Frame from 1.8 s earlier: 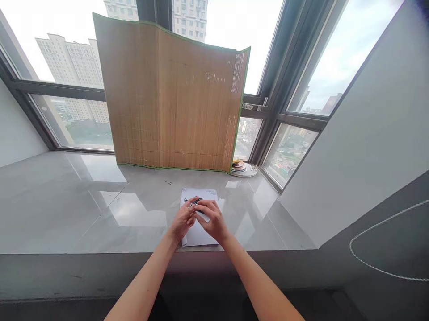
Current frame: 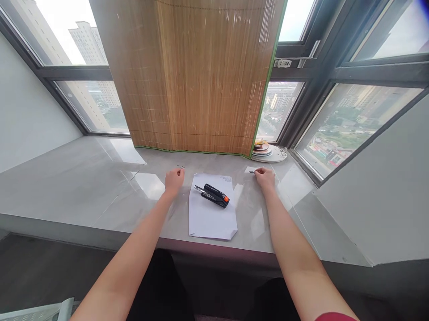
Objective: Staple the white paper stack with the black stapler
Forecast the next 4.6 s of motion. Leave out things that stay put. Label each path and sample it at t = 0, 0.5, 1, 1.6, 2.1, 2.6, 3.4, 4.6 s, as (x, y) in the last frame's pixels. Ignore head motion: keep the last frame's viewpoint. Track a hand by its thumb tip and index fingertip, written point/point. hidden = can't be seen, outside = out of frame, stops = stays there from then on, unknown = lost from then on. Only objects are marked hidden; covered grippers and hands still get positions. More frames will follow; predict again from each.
strip of metal staples: (182, 168) hidden hidden (195, 185) (203, 201) (202, 197) (199, 191) (195, 192)
left hand: (183, 170)/(184, 177) (182, 175)/(187, 170) (180, 178)/(184, 179) (197, 181)/(195, 185) (198, 187)/(196, 191) (199, 202)/(205, 204) (198, 190)/(199, 189) (199, 195)/(202, 192)
right hand: (257, 173)/(255, 173) (225, 177)/(230, 180) (216, 200)/(212, 191) (217, 200)/(210, 192) stops

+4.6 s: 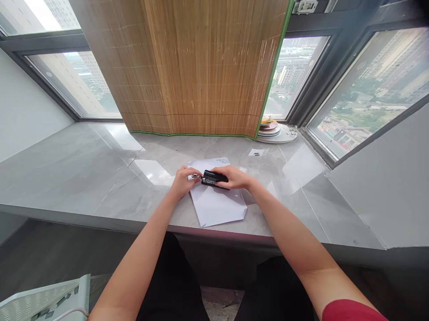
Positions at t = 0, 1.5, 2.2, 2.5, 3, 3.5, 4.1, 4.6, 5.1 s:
black stapler with orange button: (214, 179) (214, 177) (206, 177) (204, 175) (204, 180) (245, 148) (238, 162) (233, 161) (230, 162)
left hand: (199, 179)/(202, 176) (204, 184)/(202, 177) (182, 165)/(183, 169) (182, 166)/(184, 170) (212, 157)/(213, 158) (214, 158)/(216, 160) (216, 159)/(219, 160) (219, 163)/(222, 163) (219, 162)/(222, 163)
right hand: (217, 184)/(210, 178) (215, 180)/(208, 174) (205, 180)/(201, 174) (203, 182)/(199, 172) (206, 182)/(197, 171) (245, 152)/(243, 142) (233, 161)/(231, 159) (229, 153)/(232, 163) (227, 154)/(231, 164)

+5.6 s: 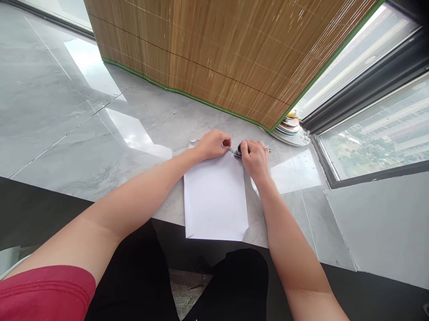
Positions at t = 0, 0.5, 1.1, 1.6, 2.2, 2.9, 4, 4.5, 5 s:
black stapler with orange button: (241, 151) (239, 150) (238, 152) (236, 151) (236, 152) (256, 150) (221, 164) (221, 164) (231, 164)
white paper stack: (216, 190) (215, 189) (215, 190) (216, 189) (216, 190) (213, 190) (214, 188) (214, 188) (226, 191)
left hand: (226, 147)/(230, 150) (226, 147)/(229, 149) (226, 147)/(230, 150) (225, 147)/(229, 149) (225, 147)/(229, 149) (226, 147)/(228, 149) (205, 126)/(213, 130) (201, 125)/(207, 128) (195, 121)/(201, 122)
right hand: (243, 140)/(241, 154) (242, 143)/(241, 155) (240, 143)/(241, 156) (238, 144)/(236, 152) (236, 147)/(234, 149) (255, 151)/(258, 146) (289, 139)/(287, 154) (250, 142)/(244, 149) (225, 174)/(216, 148)

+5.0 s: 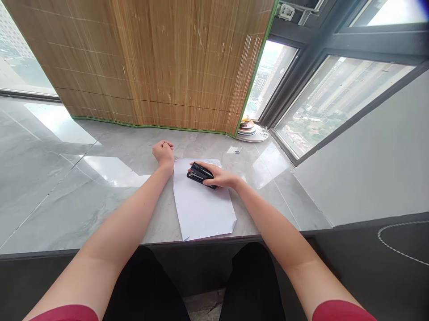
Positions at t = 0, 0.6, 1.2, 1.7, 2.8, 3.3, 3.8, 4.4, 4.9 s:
black stapler with orange button: (202, 175) (232, 176) (232, 176) (232, 176) (232, 176) (232, 176) (154, 178) (210, 178) (208, 177)
white paper stack: (203, 198) (230, 196) (230, 196) (230, 196) (230, 196) (230, 196) (152, 202) (210, 201) (208, 195)
left hand: (168, 148)/(173, 148) (171, 148)/(175, 149) (171, 149)/(176, 149) (168, 147)/(171, 149) (108, 146)/(99, 155) (123, 141)/(124, 146) (151, 171)/(159, 167) (213, 174)/(213, 175) (201, 145)/(203, 160)
right hand: (203, 184)/(191, 165) (256, 157)/(252, 159) (240, 160)/(242, 150) (225, 161)/(224, 152) (238, 147)/(245, 155) (247, 146)/(250, 153) (244, 150)/(245, 156) (242, 150)/(244, 157) (225, 160)/(228, 162)

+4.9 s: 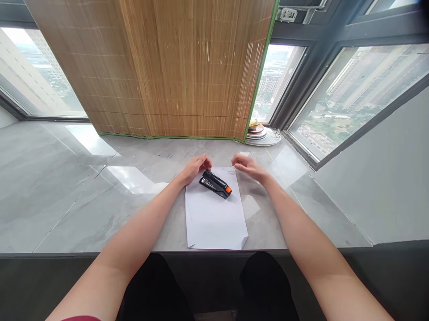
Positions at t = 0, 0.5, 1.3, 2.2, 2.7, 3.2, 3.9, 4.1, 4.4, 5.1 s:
black stapler with orange button: (216, 184) (214, 181) (213, 178) (213, 179) (211, 178) (212, 178) (218, 158) (219, 158) (226, 156) (214, 184)
strip of metal staples: hidden hidden hidden hidden hidden hidden hidden hidden (197, 160) (206, 162)
left hand: (207, 151)/(210, 166) (206, 153)/(202, 167) (208, 155)/(196, 166) (180, 145)/(178, 154) (181, 144)/(179, 154) (183, 141)/(182, 151) (193, 141)/(205, 152) (195, 142)/(206, 153) (198, 152)/(201, 149) (211, 166)/(209, 155)
right hand: (233, 166)/(236, 167) (218, 191)/(217, 182) (229, 175)/(238, 176) (232, 179)/(239, 182) (219, 179)/(215, 169) (215, 184)/(207, 175) (221, 165)/(214, 162) (220, 166)/(214, 164) (227, 161)/(223, 152) (216, 173)/(211, 172)

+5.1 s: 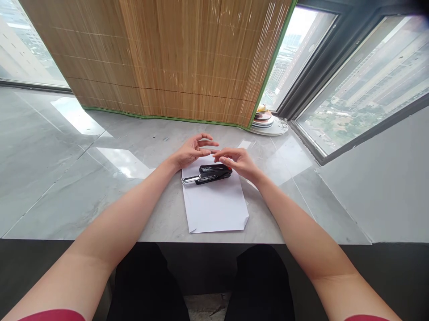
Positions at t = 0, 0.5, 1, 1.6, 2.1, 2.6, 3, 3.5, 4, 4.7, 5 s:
black stapler with orange button: (214, 173) (214, 173) (214, 173) (214, 173) (214, 173) (214, 173) (214, 173) (224, 155) stops
strip of metal staples: (207, 148) (215, 151) hidden hidden hidden (253, 144) stops
left hand: (212, 153)/(211, 140) (213, 153)/(210, 140) (213, 151)/(208, 142) (206, 137)/(204, 136) (174, 136)/(174, 132) (174, 145)/(174, 139) (183, 136)/(187, 136) (206, 146)/(203, 141) (210, 159)/(209, 155) stops
right hand: (218, 162)/(212, 160) (217, 158)/(210, 159) (218, 158)/(209, 157) (225, 151)/(217, 147) (254, 147)/(250, 141) (247, 146)/(246, 143) (216, 179)/(209, 168) (222, 161)/(223, 155) stops

